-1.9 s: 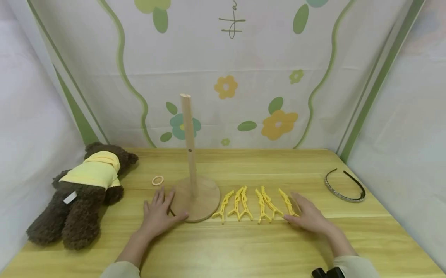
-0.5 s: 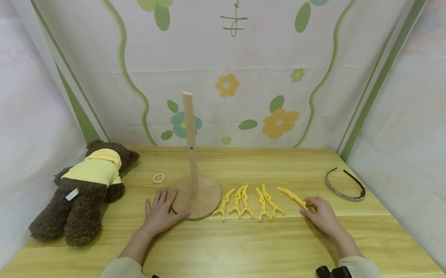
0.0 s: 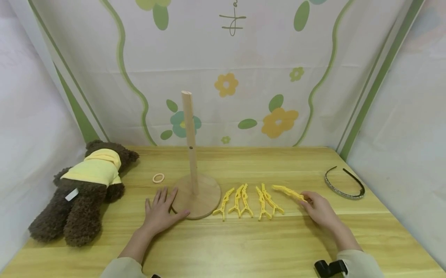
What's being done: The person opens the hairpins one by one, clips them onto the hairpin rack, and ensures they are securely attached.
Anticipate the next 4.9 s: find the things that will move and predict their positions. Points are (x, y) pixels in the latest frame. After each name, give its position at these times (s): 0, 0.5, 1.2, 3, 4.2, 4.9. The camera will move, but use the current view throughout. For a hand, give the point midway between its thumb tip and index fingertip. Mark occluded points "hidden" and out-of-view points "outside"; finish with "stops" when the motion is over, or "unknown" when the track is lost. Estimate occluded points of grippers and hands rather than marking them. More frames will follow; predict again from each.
yellow hair clip: (290, 192) (269, 185) (223, 182) (197, 184) stops
right hand: (302, 199) (280, 192) (233, 188) (206, 189) (271, 192) (280, 208)

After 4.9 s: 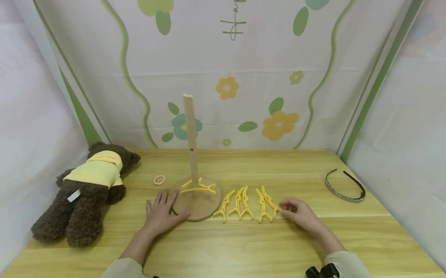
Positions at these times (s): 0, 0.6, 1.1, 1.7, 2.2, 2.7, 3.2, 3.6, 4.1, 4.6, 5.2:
yellow hair clip: (270, 202) (271, 200) (273, 199) (277, 186) (251, 183) (217, 178) (201, 179) (196, 178) (198, 178) stops
right hand: (281, 210) (278, 212) (284, 206) (292, 190) (265, 184) (230, 181) (213, 179) (208, 178) (207, 179) (210, 177) (251, 179)

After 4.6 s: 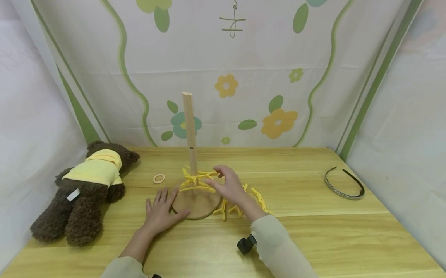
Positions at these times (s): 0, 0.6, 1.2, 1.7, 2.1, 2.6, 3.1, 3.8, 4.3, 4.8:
yellow hair clip: (261, 200) (261, 200) (261, 200) (262, 202) (262, 198) (262, 196) (268, 190) (251, 169) (221, 163) (199, 162)
right hand: (209, 176) (251, 177) (266, 200) (263, 212) (268, 210) (270, 210) (279, 197) (264, 175) (234, 168) (212, 166)

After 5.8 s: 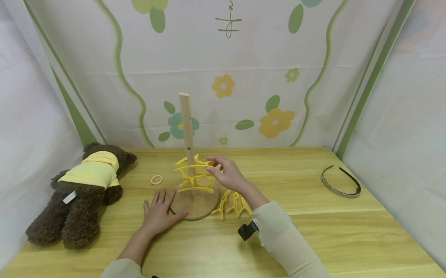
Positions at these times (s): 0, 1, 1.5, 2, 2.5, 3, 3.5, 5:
yellow hair clip: (243, 203) (243, 203) (243, 203) (244, 197) (249, 194) (250, 194) (256, 188) (205, 152)
right hand: (206, 165) (248, 184) (247, 205) (250, 207) (261, 200) (259, 205) (267, 193) (219, 152)

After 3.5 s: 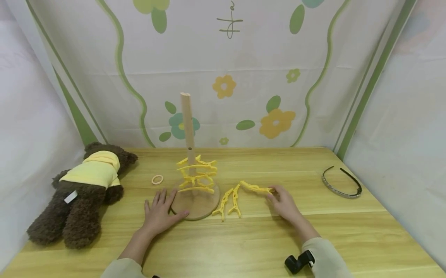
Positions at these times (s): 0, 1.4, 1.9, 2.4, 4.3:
yellow hair clip: (256, 188) (206, 152) (193, 149) stops
right hand: (268, 193) (220, 152) (207, 150) (206, 146) (241, 190)

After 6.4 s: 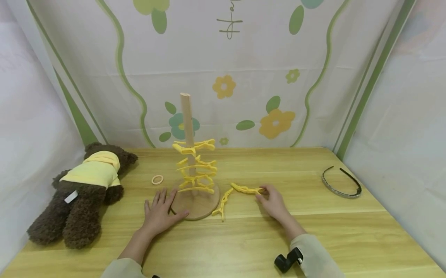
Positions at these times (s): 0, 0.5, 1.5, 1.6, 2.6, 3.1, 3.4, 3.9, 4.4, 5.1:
yellow hair clip: (247, 190) (257, 173) (230, 137) (220, 136) (192, 134) stops
right hand: (258, 193) (268, 176) (245, 137) (236, 135) (207, 133) (206, 134) (205, 133) (220, 133) (229, 173) (220, 214)

